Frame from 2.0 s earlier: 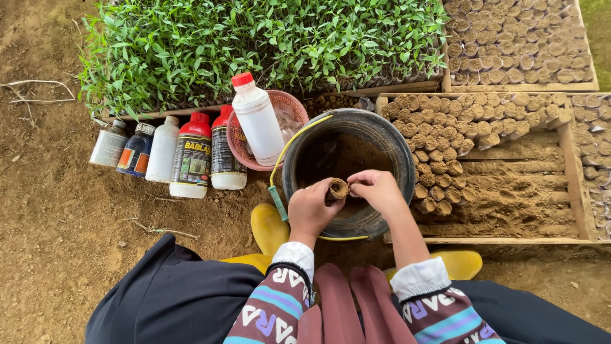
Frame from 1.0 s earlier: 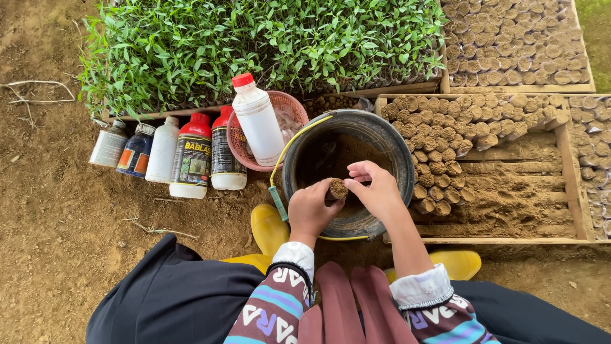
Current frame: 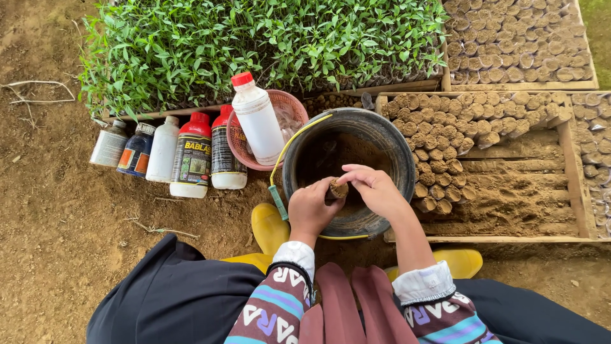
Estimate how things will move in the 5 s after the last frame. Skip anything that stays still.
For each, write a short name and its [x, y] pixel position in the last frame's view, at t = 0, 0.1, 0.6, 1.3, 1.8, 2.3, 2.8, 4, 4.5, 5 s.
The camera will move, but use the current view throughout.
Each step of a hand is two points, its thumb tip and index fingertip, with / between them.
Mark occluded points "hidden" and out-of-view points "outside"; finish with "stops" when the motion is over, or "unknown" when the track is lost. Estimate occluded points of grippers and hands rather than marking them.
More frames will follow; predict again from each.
small soil-filled plastic seedling bag: [337, 189] [337, 188] [336, 188] [338, 191] [337, 189] [335, 193] [337, 192] [372, 167] [479, 200] [455, 208]
left hand: [344, 199]/[334, 180] [343, 199]/[334, 180] [344, 199]/[332, 180] [345, 201]/[335, 181] [344, 200]/[335, 181] [343, 199]/[335, 182] [342, 200]/[333, 182] [346, 194]/[335, 176] [342, 185]/[340, 175] [329, 181]/[329, 176]
right hand: [356, 180]/[339, 181] [349, 184]/[340, 178] [338, 194]/[342, 166] [339, 177]/[342, 165] [335, 200]/[342, 170] [332, 185]/[344, 167] [334, 180]/[344, 167] [363, 167]/[374, 156] [485, 192]/[489, 194] [451, 205]/[460, 206]

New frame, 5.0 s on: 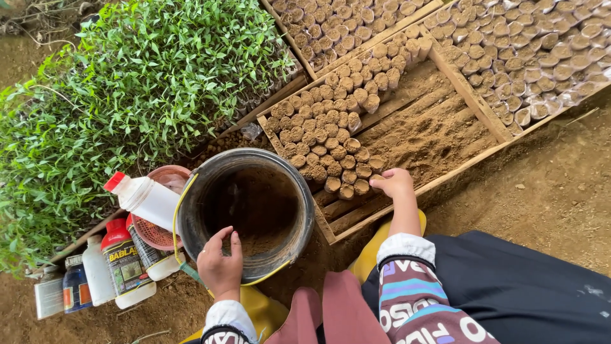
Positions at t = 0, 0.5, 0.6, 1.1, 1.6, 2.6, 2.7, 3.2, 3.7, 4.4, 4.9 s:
small soil-filled plastic seedling bag: [377, 182] [375, 180] [371, 180] [374, 182] [374, 181] [371, 180] [372, 179] [372, 181] [372, 181] [349, 176] [349, 176]
left hand: [233, 234]/[230, 228] [227, 237]/[226, 231] [226, 240]/[227, 232] [225, 243]/[228, 234] [226, 244]/[230, 235] [226, 244]/[231, 236] [227, 245]/[232, 235] [227, 244]/[232, 236] [227, 246]/[232, 236] [229, 243]/[234, 240] [218, 251]/[224, 248]
right hand: [370, 182]/[382, 176] [365, 187]/[382, 172] [366, 190]/[381, 171] [374, 190]/[383, 173] [360, 182]/[382, 177] [378, 190]/[378, 176] [383, 186]/[380, 172] [385, 188]/[382, 175] [359, 182]/[388, 182] [344, 151]/[359, 139] [242, 221]/[245, 218]

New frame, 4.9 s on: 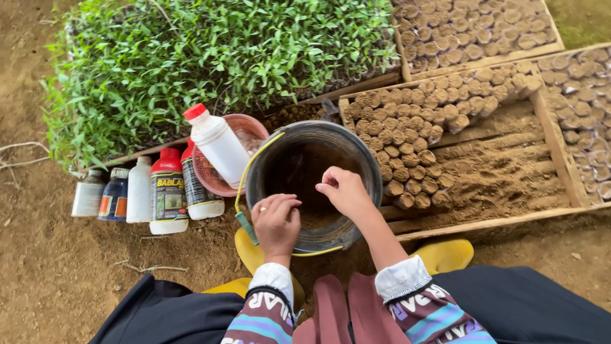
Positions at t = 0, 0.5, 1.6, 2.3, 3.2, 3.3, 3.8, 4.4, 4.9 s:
left hand: [292, 206]/[301, 205] [288, 206]/[282, 185] [304, 198]/[300, 189] [301, 192]/[299, 193] [303, 195]/[300, 200] [303, 196]/[302, 199] [303, 196]/[305, 191] [302, 199]/[306, 191] [306, 196]/[307, 193]
right hand: [319, 188]/[323, 187] [314, 195]/[300, 185] [328, 200]/[321, 181] [318, 202]/[321, 188] [311, 203]/[314, 201] [313, 199]/[318, 199] [319, 210]/[322, 194] [319, 223]/[315, 217] [324, 194]/[317, 184]

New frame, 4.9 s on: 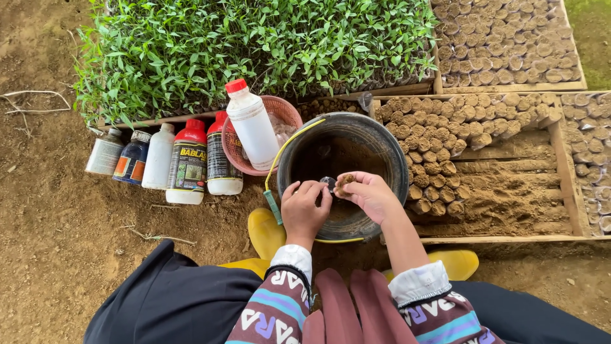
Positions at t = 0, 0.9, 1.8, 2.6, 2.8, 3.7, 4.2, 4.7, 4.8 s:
right hand: [343, 188]/[337, 178] [334, 192]/[329, 181] [328, 186]/[330, 189] [333, 191]/[331, 188] [333, 192]/[332, 189] [343, 208]/[348, 191] [333, 213]/[330, 205] [334, 194]/[329, 179] [334, 194]/[328, 180]

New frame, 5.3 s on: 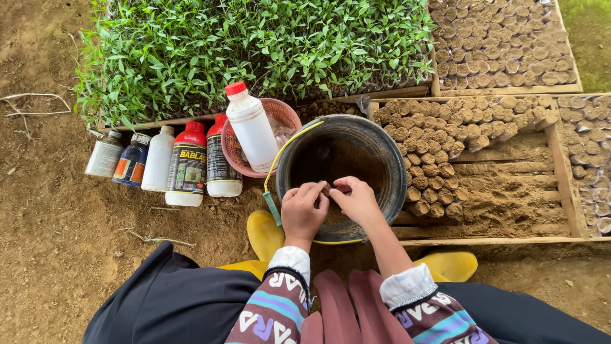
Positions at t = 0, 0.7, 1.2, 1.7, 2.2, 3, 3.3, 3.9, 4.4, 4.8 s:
small clear plastic seedling bag: [326, 189] [326, 189] [324, 189] [324, 189] [326, 189] [327, 188] [324, 189] [338, 185] [329, 194] [330, 197]
left hand: [320, 194]/[326, 183] [318, 193]/[323, 184] [317, 193]/[321, 183] [318, 193]/[323, 182] [319, 194]/[324, 181] [318, 194]/[323, 181] [318, 195]/[324, 182] [323, 198]/[330, 184] [330, 200]/[327, 178] [332, 199]/[331, 186]
right hand: [331, 192]/[335, 184] [334, 192]/[332, 191] [331, 202]/[328, 183] [333, 211]/[331, 203] [331, 193]/[327, 180] [341, 190]/[335, 174] [324, 191]/[326, 185] [337, 193]/[337, 177] [334, 198]/[330, 182] [345, 191]/[343, 175]

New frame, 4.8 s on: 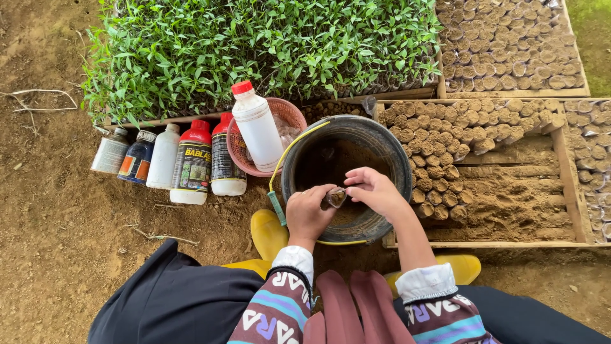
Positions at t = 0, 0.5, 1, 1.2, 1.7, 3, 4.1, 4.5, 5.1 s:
right hand: [349, 192]/[347, 175] [331, 223]/[340, 203] [338, 217]/[335, 213] [346, 204]/[344, 198] [352, 194]/[347, 185] [346, 199]/[336, 186] [335, 188]/[347, 175] [333, 189]/[345, 176] [335, 193]/[344, 177]

